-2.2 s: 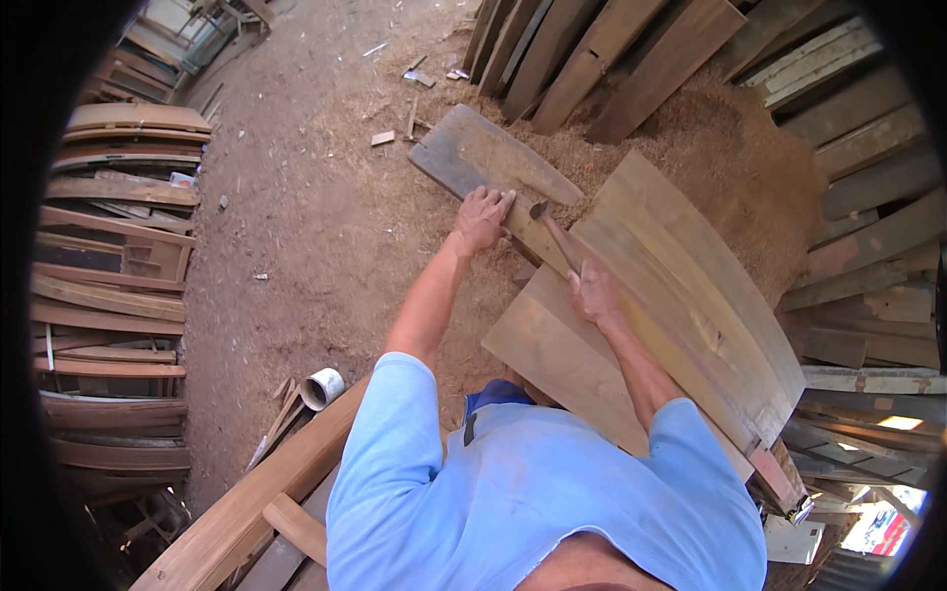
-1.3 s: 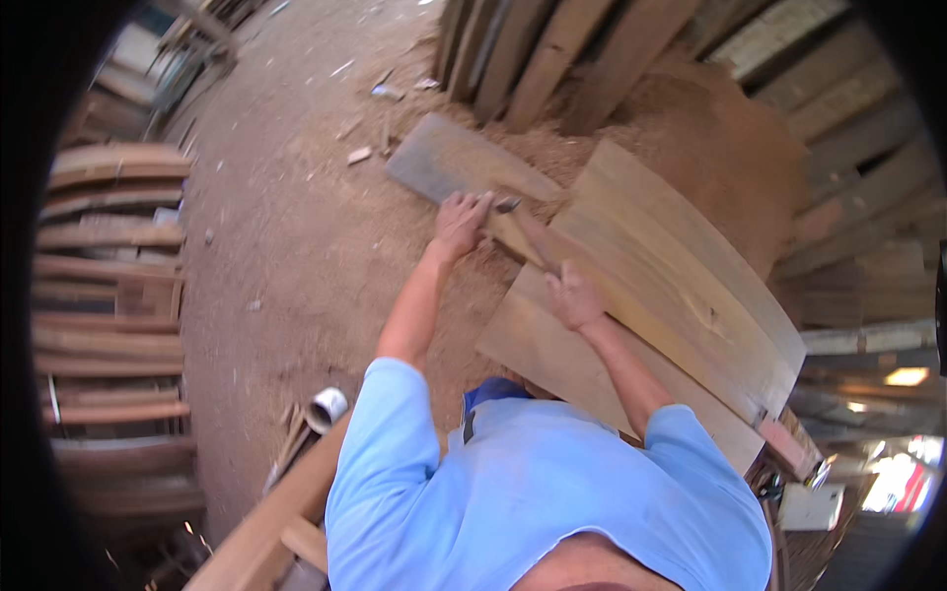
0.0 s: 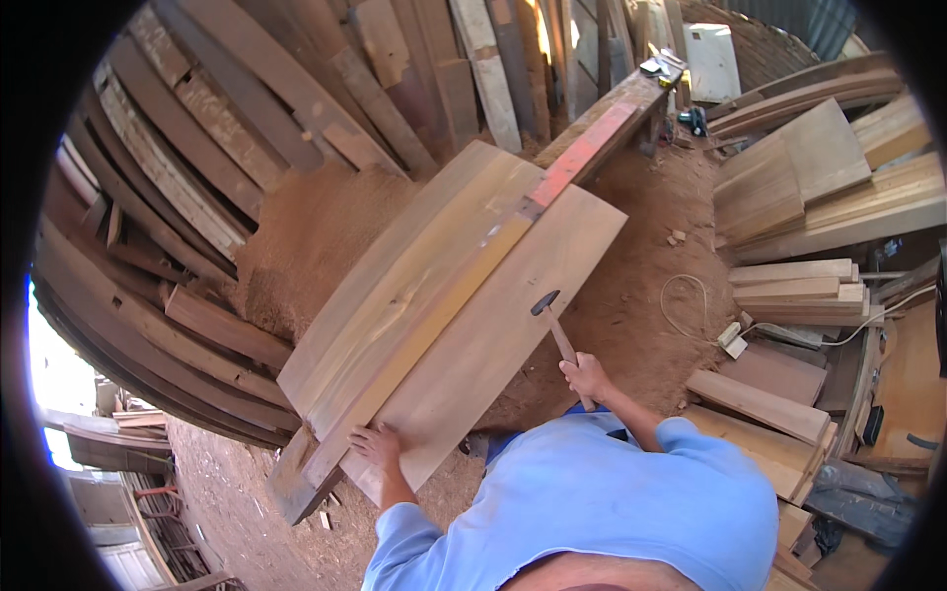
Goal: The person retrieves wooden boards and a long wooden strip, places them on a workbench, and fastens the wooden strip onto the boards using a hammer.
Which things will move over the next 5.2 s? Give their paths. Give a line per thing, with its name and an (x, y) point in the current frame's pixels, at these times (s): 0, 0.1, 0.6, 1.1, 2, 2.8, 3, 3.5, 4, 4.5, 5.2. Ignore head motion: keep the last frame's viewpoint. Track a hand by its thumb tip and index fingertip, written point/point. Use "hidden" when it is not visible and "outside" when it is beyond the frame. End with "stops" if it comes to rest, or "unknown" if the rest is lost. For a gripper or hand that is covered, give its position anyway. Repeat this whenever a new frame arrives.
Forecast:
wooden-handled hammer: (562, 341) (584, 337) (638, 275) (679, 261) (668, 151) (648, 109) (645, 97) (646, 107) (645, 119) (639, 106) (639, 106)
wide wooden board panel: (441, 310) (441, 310) (441, 310) (441, 310) (441, 310) (441, 310) (441, 310) (441, 310) (441, 310) (497, 176) (472, 265)
left hand: (384, 424)/(356, 424) (411, 422)/(383, 427) (488, 323)/(458, 314) (543, 228)/(515, 208) (560, 174)/(549, 181) (547, 150)/(528, 154) (589, 168)/(559, 157) (590, 178)/(562, 161) (593, 164)/(564, 140) (592, 163)/(566, 152) (607, 307)/(613, 310)
right hand: (563, 362)/(571, 370) (583, 357)/(589, 366) (637, 295)/(640, 307) (678, 277)/(679, 289) (677, 163)/(682, 170) (655, 118)/(661, 124) (657, 110)/(661, 110) (656, 118)/(658, 116) (656, 130)/(658, 128) (622, 108)/(617, 102) (571, 135)/(570, 136)

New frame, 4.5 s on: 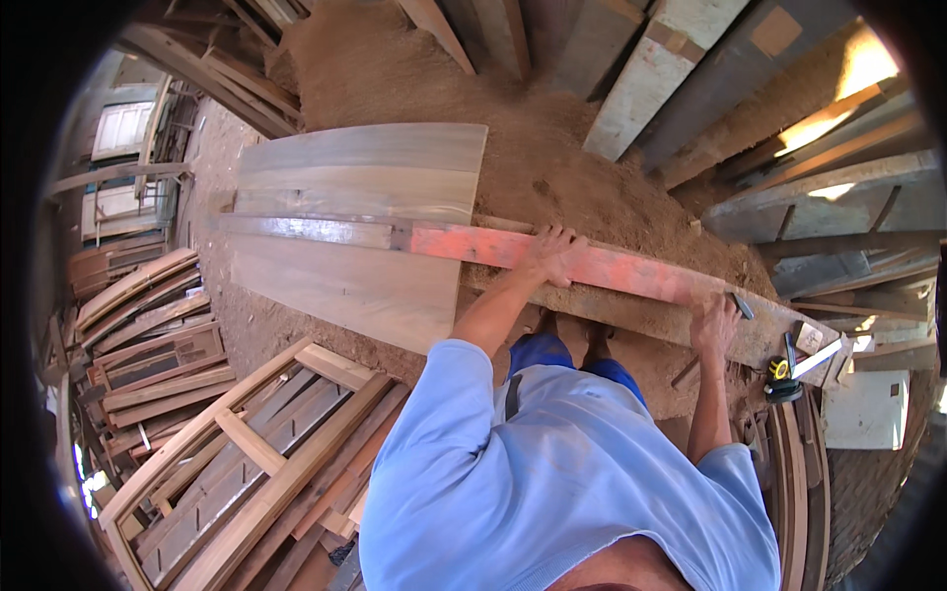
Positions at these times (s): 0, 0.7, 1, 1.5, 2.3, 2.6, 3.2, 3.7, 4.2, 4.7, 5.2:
long red and tan strip: (402, 236) (409, 239) (417, 240) (402, 248) (444, 226) (442, 227) (438, 233) (449, 238) (415, 240) (412, 241) (405, 238)
wide wooden board panel: (343, 232) (360, 233) (362, 228) (351, 242) (358, 222) (360, 226) (368, 235) (355, 232) (346, 234) (349, 227) (352, 222)
left hand: (565, 285)/(580, 239) (413, 346)/(429, 349) (423, 343)/(423, 345) (402, 347)/(420, 351) (424, 332)/(437, 324) (421, 330)/(435, 328) (463, 353)/(477, 346) (416, 335)/(430, 332) (450, 285)/(415, 271) (553, 281)/(563, 238) (556, 281)/(561, 232)
right hand: (699, 307)/(715, 295) (621, 235)/(628, 232) (626, 239)/(631, 242) (621, 245)/(628, 243) (520, 158)/(522, 162) (509, 154)/(511, 152) (557, 177)/(561, 169) (509, 164)/(522, 160) (569, 277)/(571, 230) (583, 289)/(587, 241) (576, 283)/(579, 239)

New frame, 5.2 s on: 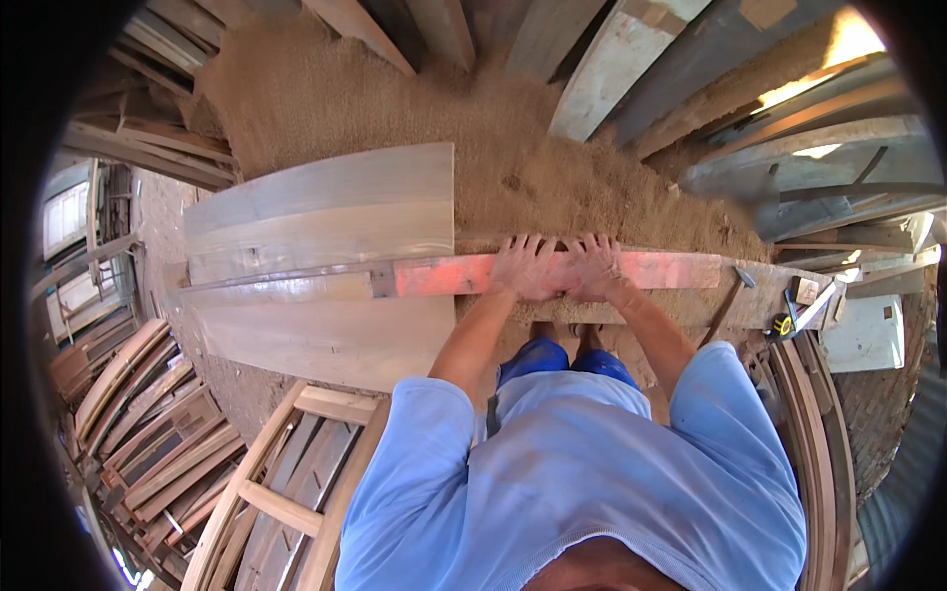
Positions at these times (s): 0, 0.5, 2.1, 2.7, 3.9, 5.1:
wooden-handled hammer: (725, 306) (725, 306) (540, 437) (570, 482) outside outside
long red and tan strip: (385, 279) (392, 286) (408, 299) stops
left hand: (557, 288)/(551, 236) (565, 286)/(563, 230) (550, 237)/(555, 204) (613, 422)/(614, 407) outside (665, 590)/(680, 583)
right hand: (578, 286)/(572, 238) (605, 277)/(616, 240) (533, 420)/(526, 413) (557, 466)/(549, 461) (546, 560)/(544, 557) (564, 569)/(563, 569)

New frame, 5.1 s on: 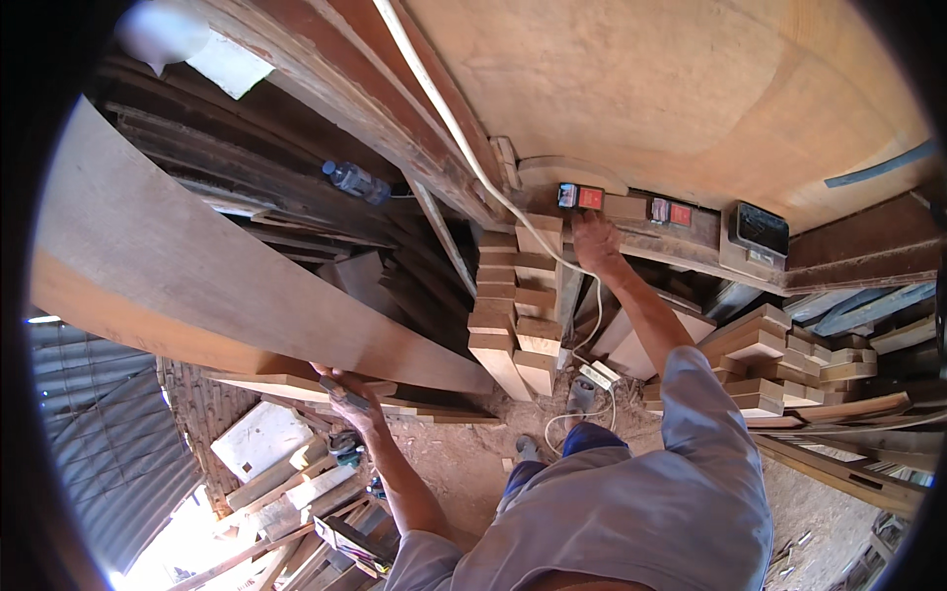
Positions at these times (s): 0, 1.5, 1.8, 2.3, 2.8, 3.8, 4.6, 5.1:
wooden-handled hammer: (355, 408) (458, 488) (480, 550) outside outside (423, 584) stops
thin metal nail: hidden (469, 393) (453, 500) (453, 569) outside outside hidden hidden
left hand: (335, 365)/(317, 357) (458, 441)/(448, 446) (467, 517)/(466, 513) outside/(437, 587) outside outside outside outside
right hand: (578, 230)/(579, 222) (487, 403)/(489, 403) (467, 504)/(474, 504) (468, 581)/(463, 574) (474, 589)/(475, 586) (433, 574)/(431, 569) outside outside

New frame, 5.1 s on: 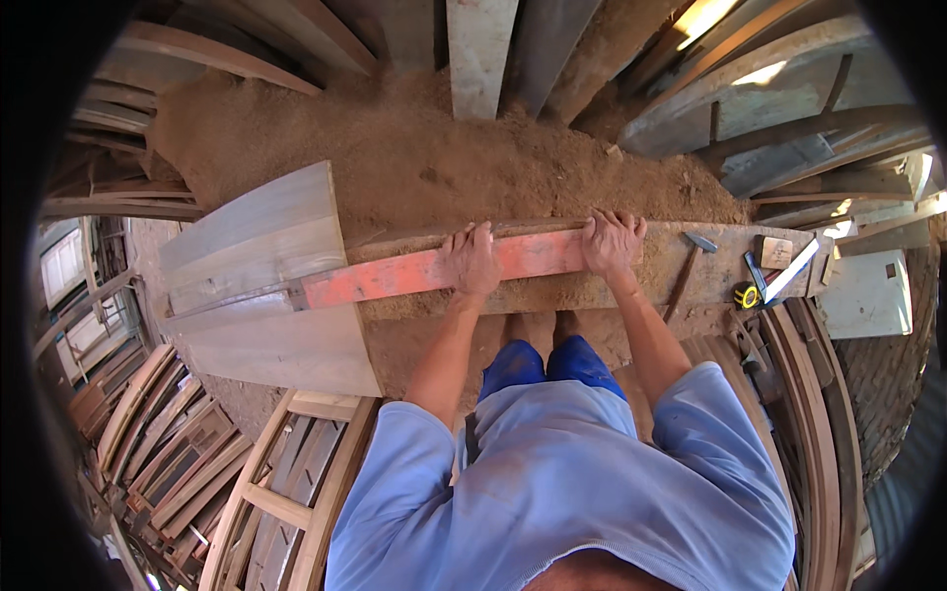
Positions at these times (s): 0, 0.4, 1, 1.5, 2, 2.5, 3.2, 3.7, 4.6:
wooden-handled hammer: (687, 275) (687, 275) (687, 275) (686, 284) (692, 283) (557, 259) (557, 257) (559, 255) (608, 250)
left hand: (489, 240)/(484, 224) (493, 246)/(488, 228) (515, 225)/(515, 222) (521, 223)/(521, 220) (520, 225)/(521, 221) (523, 230)/(523, 223) (522, 231)/(525, 222) (522, 231)/(525, 221) (517, 271)/(500, 224)
right hand: (593, 221)/(596, 210) (593, 227)/(597, 217) (593, 222)/(597, 217) (681, 295)/(705, 287) (678, 297)/(696, 277) (570, 293)/(579, 250) (571, 289)/(579, 248) (574, 286)/(583, 251) (609, 269)/(617, 260)

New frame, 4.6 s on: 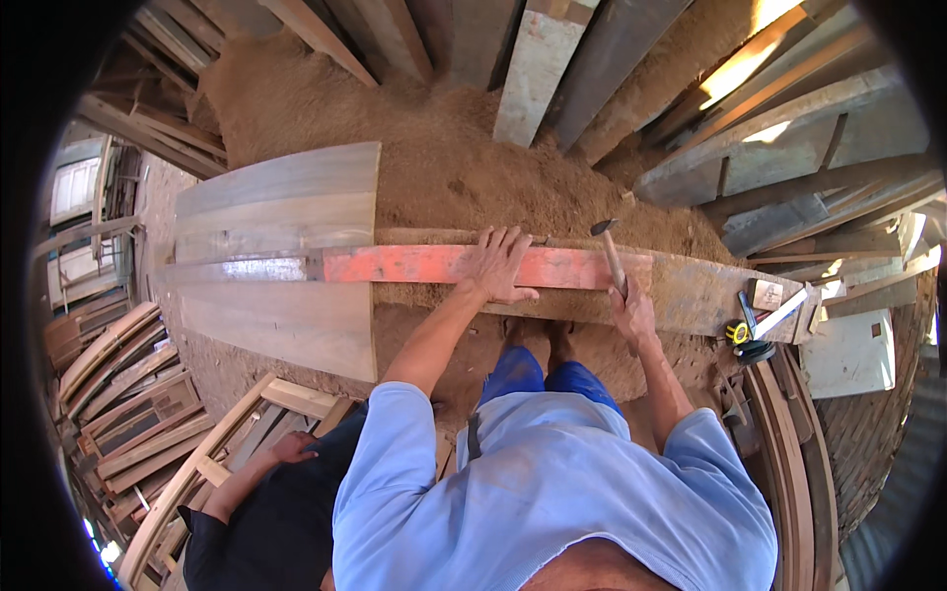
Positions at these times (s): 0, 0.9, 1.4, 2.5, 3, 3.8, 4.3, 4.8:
wooden-handled hammer: (617, 272) (703, 312) (691, 303) (679, 297) (688, 306) (700, 323) hidden hidden
left hand: (531, 279)/(523, 233) (519, 288)/(525, 228) (517, 287)/(523, 226) (513, 288)/(517, 224) (521, 288)/(526, 225) (522, 287)/(528, 232) (534, 270)/(538, 225) (535, 270)/(539, 223)
right hand: (616, 290)/(623, 284) (673, 330)/(691, 326) (643, 320)/(664, 307) (630, 320)/(635, 320) (629, 330)/(638, 332) (655, 326)/(658, 315) unknown

